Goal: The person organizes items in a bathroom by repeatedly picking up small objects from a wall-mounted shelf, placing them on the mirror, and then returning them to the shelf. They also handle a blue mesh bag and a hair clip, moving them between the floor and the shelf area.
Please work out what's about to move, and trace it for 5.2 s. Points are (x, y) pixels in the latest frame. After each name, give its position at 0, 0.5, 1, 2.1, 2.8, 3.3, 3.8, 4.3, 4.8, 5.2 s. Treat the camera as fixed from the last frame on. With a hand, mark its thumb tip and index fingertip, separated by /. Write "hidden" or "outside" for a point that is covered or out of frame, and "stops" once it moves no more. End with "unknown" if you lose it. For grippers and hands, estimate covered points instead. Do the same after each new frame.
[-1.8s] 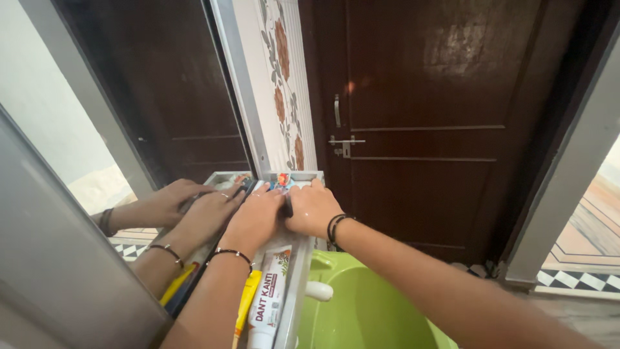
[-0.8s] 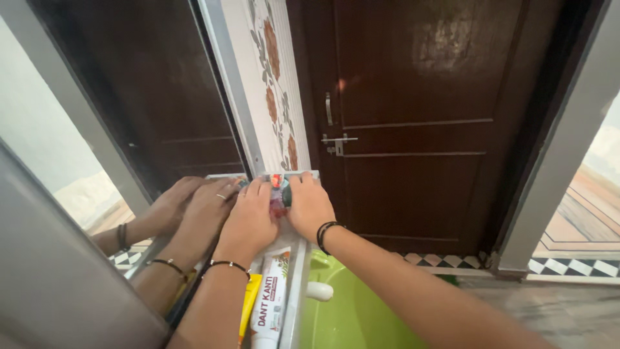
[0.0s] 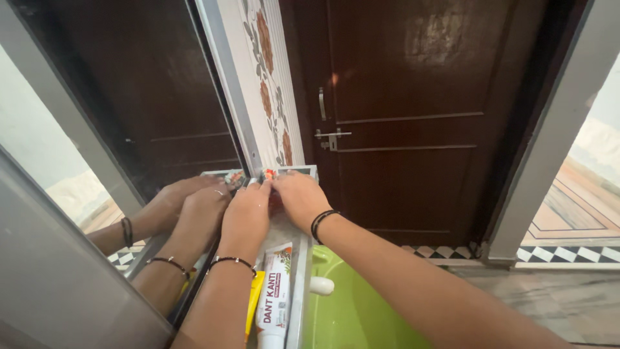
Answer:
left hand: (263, 202)/(268, 184) (270, 205)/(268, 178) (265, 201)/(267, 198) (276, 203)/(272, 189) (276, 202)/(267, 181) (274, 199)/(253, 137) (306, 279)/(246, 194) outside outside outside
right hand: (280, 193)/(278, 192) (279, 194)/(274, 189) (284, 203)/(279, 200) (280, 203)/(280, 187) (287, 200)/(278, 176) (288, 188)/(299, 137) (306, 271)/(328, 167) outside/(317, 336) outside outside

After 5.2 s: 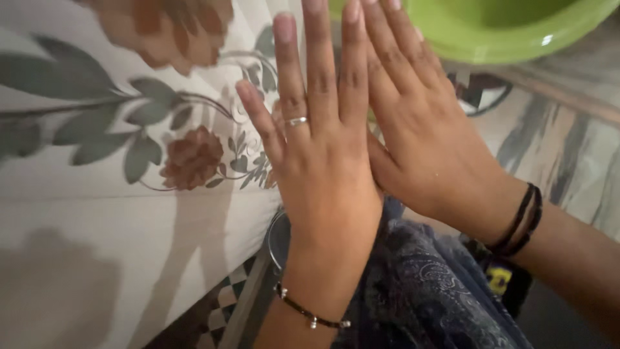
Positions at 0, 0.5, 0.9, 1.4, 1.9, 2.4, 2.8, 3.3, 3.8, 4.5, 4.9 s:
blue mesh net with ring rim: hidden hidden hidden (418, 203) (423, 208) (448, 208) (456, 213) (506, 286) outside hidden hidden
left hand: (330, 115)/(348, 19) (411, 199)/(406, 151) (419, 210)/(415, 181) (422, 228)/(414, 227) (422, 230)/(417, 228) (429, 227)/(435, 204) (435, 242)/(459, 211) (473, 252)/(508, 226) outside unknown
right hand: (354, 115)/(353, 16) (405, 195)/(399, 148) (416, 206)/(409, 187) (407, 236)/(403, 224) (419, 237)/(415, 218) (428, 238)/(427, 235) (440, 252)/(439, 240) (505, 264)/(496, 260) outside unknown

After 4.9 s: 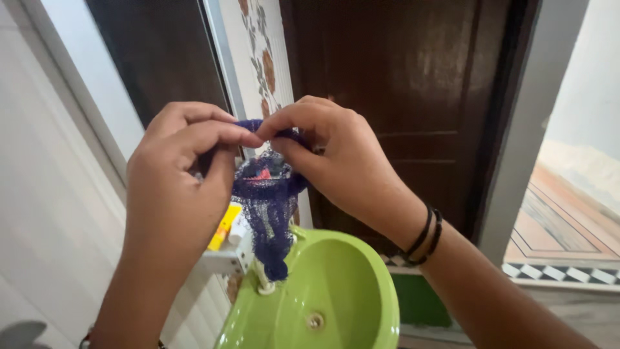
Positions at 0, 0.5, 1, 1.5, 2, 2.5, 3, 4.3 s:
blue mesh net with ring rim: (267, 189) (199, 61) outside outside outside outside outside outside
left hand: (232, 148)/(250, 137) (151, 5)/outside outside outside outside outside outside outside
right hand: (275, 148)/(264, 138) (210, 24)/outside outside outside outside outside outside outside

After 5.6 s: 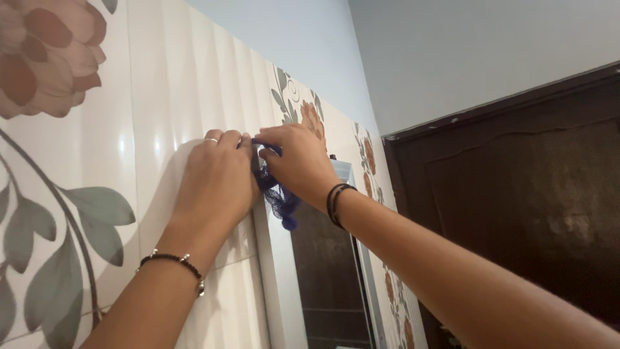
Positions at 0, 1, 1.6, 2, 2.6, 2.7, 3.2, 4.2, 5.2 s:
blue mesh net with ring rim: (277, 189) (240, 202) (240, 202) (240, 202) hidden hidden hidden hidden hidden
left hand: (244, 164)/(245, 148) (252, 185)/(241, 119) (303, 295)/(252, 186) outside outside unknown
right hand: (266, 152)/(257, 139) (256, 171)/(269, 109) (287, 284)/(326, 173) outside/(406, 331) unknown

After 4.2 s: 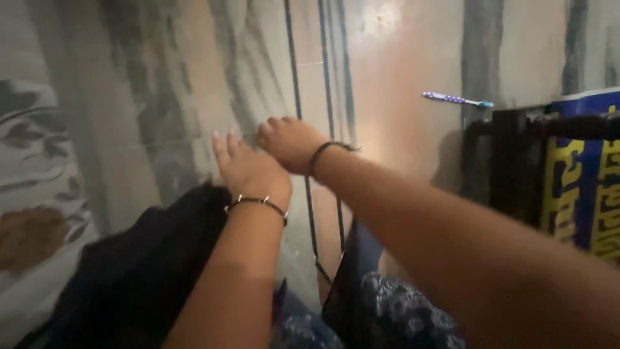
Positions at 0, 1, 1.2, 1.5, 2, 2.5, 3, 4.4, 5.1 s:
pink and yellow toothbrush: hidden (258, 197) (252, 179) (266, 159) (269, 172) (277, 230) (307, 297) hidden hidden
purple and white toothbrush: (455, 99) (455, 99) (455, 99) (455, 99) (350, 156) (320, 226) (336, 301) hidden hidden
left hand: (260, 194)/(253, 158) (249, 182)/(232, 182) (249, 189)/(234, 183) (250, 173)/(248, 175) (268, 192)/(260, 190) (281, 258)/(280, 248) (313, 325)/(323, 299) unknown
right hand: (269, 153)/(263, 143) (256, 174)/(253, 169) (271, 165)/(261, 158) (305, 149)/(293, 131) (316, 169)/(320, 153) (312, 271)/(306, 262) outside unknown

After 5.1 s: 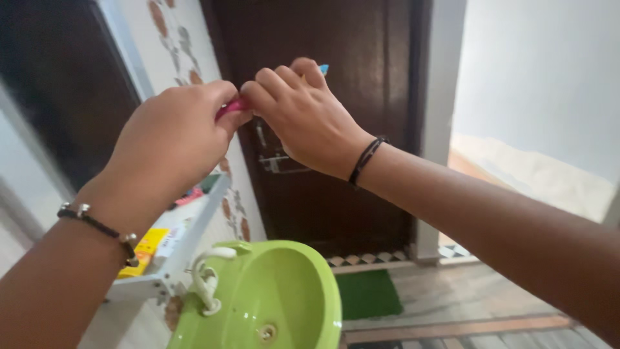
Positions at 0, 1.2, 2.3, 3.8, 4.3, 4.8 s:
pink and yellow toothbrush: (235, 106) outside outside outside outside outside
left hand: (250, 113)/(227, 116) outside outside outside outside outside
right hand: (275, 110)/(252, 97) outside outside outside outside outside

